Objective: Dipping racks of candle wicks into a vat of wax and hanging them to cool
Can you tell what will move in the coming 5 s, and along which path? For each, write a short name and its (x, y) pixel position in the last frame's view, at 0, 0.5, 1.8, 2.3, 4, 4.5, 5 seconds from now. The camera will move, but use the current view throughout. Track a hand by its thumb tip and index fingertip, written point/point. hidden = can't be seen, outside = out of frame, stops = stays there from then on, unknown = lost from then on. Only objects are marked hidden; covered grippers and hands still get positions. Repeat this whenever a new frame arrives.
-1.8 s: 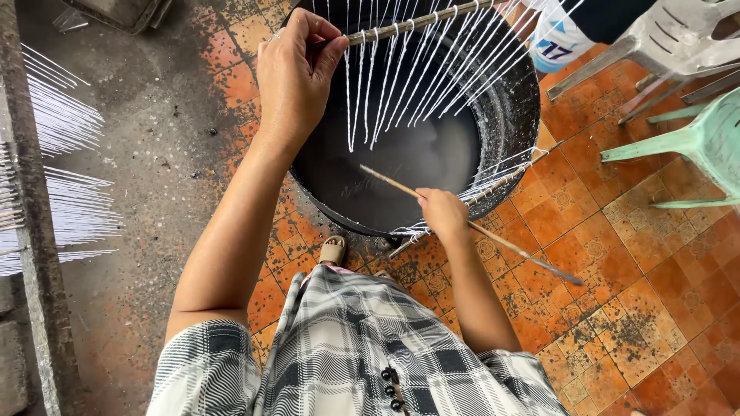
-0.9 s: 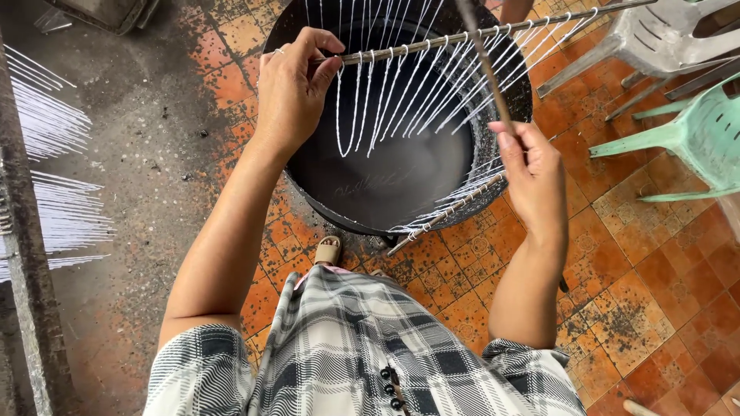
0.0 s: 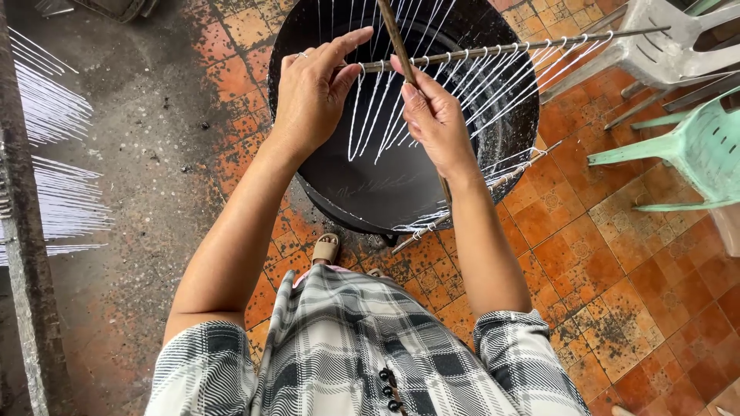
wooden rod with white wicks: (480, 52) (482, 48) (454, 56) (439, 37) (90, 155) outside outside
bare wooden stick: (416, 98) (493, 105) (567, 235) (527, 240) (435, 249) (79, 284) outside
left hand: (356, 66)/(366, 31) (351, 64)/(358, 23) (342, 63)/(349, 24) (344, 46)/(347, 4) outside unknown
right hand: (404, 94)/(395, 61) (475, 102)/(468, 70) (554, 221)/(552, 195) (494, 194)/(489, 186) (407, 236)/(405, 228) outside outside

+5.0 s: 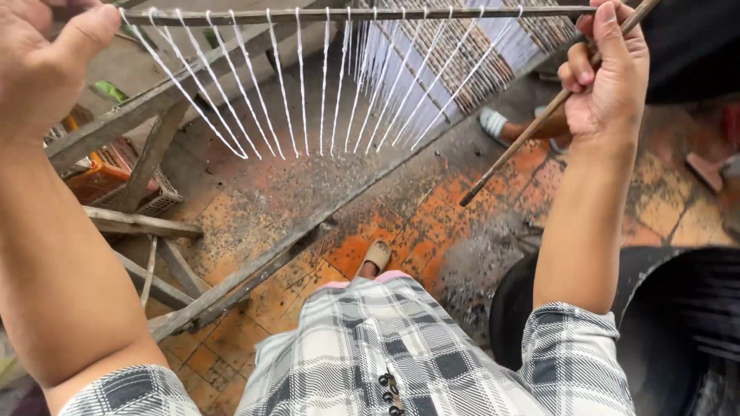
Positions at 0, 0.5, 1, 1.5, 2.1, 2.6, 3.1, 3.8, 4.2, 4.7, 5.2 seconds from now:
wooden rod with white wicks: (347, 16) (337, 29) (351, 76) (364, 78) (370, 69) (375, 56) stops
bare wooden stick: (567, 95) (518, 9) (474, 100) (456, 131) (454, 124) (453, 123) (483, 120) (474, 128) (461, 162) (467, 237) (484, 348)
left hand: outside outside (258, 4)/(261, 4) outside outside (316, 9)/outside (281, 106)/(280, 99) (374, 108)/(387, 101) (433, 178)/(453, 173) (428, 245)/(447, 250) (445, 336)/(464, 353)
right hand: (608, 3)/(604, 13) outside (455, 105)/(457, 102) (438, 132)/(441, 133) (437, 123)/(438, 126) (435, 122)/(438, 124) (468, 124)/(469, 120) (462, 129)/(460, 126) (448, 164)/(453, 157) (445, 232)/(450, 230) (468, 338)/(467, 340)

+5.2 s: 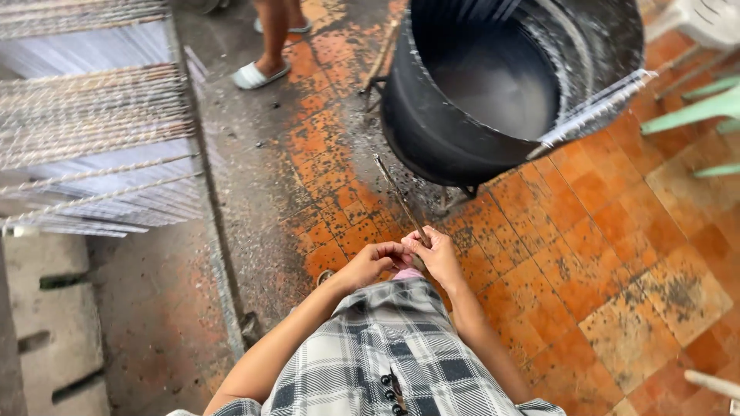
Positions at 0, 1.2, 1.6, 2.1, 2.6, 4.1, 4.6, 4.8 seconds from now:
bare wooden stick: (419, 231) (624, 76) (642, 116) (649, 125) (608, 133) (604, 110) stops
wooden rod with white wicks: (595, 112) (595, 112) (590, 122) (570, 131) (505, 82) (484, 34) (520, 81) (505, 103)
left hand: (393, 264)/(413, 254) (517, 86)/(518, 82) (578, 115)/(575, 113) (577, 131)/(569, 130) (514, 83)/(508, 83) (490, 29)/(485, 27) (522, 75)/(515, 75) (506, 98)/(500, 99)
right hand: (405, 242)/(407, 242) (605, 84)/(614, 88) (630, 113)/(634, 111) (638, 119)/(638, 119) (598, 125)/(610, 130) (598, 109)/(607, 110) stops

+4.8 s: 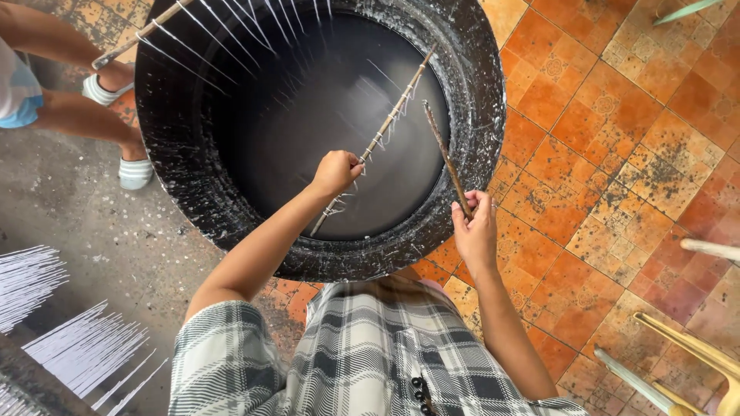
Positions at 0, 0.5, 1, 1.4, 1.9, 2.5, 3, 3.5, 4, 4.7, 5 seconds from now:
bare wooden stick: (462, 202) (463, 206) (464, 206) (462, 203) (444, 171) (459, 173) (449, 111) (390, 108) (418, 133) (447, 124) (457, 123)
wooden rod with white wicks: (372, 144) (376, 139) (370, 134) (365, 130) (358, 135) (359, 133) (355, 130) (339, 145) (346, 171) (361, 184) (362, 185)
left hand: (360, 168)/(357, 167) (363, 167)/(361, 165) (357, 164)/(355, 162) (350, 160)/(347, 157) (347, 160)/(344, 157) (348, 159)/(345, 156) (338, 148)/(335, 144) (300, 127)/(308, 126) (308, 150)/(313, 154) (289, 173)/(281, 161) (262, 183)/(259, 169)
right hand: (456, 204)/(468, 197) (458, 204)/(467, 197) (459, 203)/(467, 196) (457, 201)/(466, 194) (438, 167)/(446, 162) (452, 170)/(460, 165) (433, 121)/(438, 115) (367, 142)/(356, 108) (394, 162)/(391, 136) (418, 153)/(418, 139) (426, 152)/(430, 139)

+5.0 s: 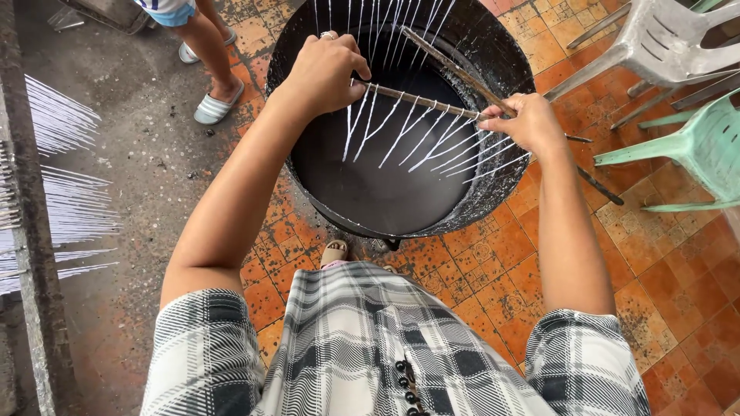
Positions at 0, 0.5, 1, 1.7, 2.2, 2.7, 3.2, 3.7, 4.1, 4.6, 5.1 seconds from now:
bare wooden stick: (510, 113) (513, 116) (519, 114) (514, 108) (508, 104) (588, 160) (539, 127) (538, 196) (516, 203) (502, 222) (495, 226)
wooden rod with white wicks: (439, 106) (442, 109) (445, 107) (442, 102) (443, 104) (426, 91) (427, 92) (425, 82) (423, 77) (442, 61) (438, 32)
left hand: (364, 85)/(366, 76) (359, 87)/(363, 84) (346, 88)/(352, 73) (333, 70)/(340, 72) (329, 68)/(336, 73) (312, 65)/(318, 68) (305, 65)/(310, 69) (304, 61)/(311, 65) (300, 60)/(308, 64) (300, 48)/(308, 52) (289, 22)/(301, 28)
right hand: (479, 126)/(485, 120) (481, 128)/(486, 120) (488, 127)/(493, 119) (487, 123)/(489, 113) (482, 122)/(491, 106) (580, 152)/(579, 139) (532, 118)/(534, 100) (535, 194)/(533, 175) (503, 190)/(501, 171) (473, 185)/(467, 173) (461, 188)/(458, 181)

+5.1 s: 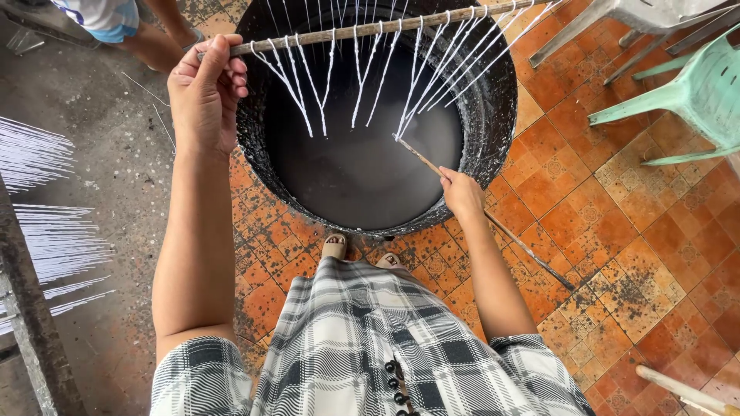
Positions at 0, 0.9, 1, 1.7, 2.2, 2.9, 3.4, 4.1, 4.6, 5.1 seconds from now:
bare wooden stick: (483, 213) (489, 203) (486, 207) (534, 220) (500, 83) (529, 193) (503, 207) (497, 215) (466, 199) (462, 213)
wooden rod with white wicks: (387, 27) (386, 45) (386, 45) (391, 43) (407, 58) (395, 44) (385, 40) (358, 31) (358, 42) (345, 36)
left hand: (220, 39)/(237, 42) (231, 65)/(245, 64) (230, 65)/(244, 63) (230, 60)/(244, 60) (239, 71)/(253, 70) (229, 64)/(243, 63) (220, 63)/(235, 62) (218, 59)/(233, 57) (227, 70)/(241, 67) (220, 63)/(236, 60)
right hand: (444, 178)/(442, 170) (456, 172)/(453, 156) (453, 175)/(450, 162) (478, 190)/(484, 196) (482, 72)/(478, 46) (518, 188)/(517, 210) (462, 162)/(470, 181) (455, 183)/(450, 181) (428, 170)/(425, 169) (413, 188)/(415, 196)

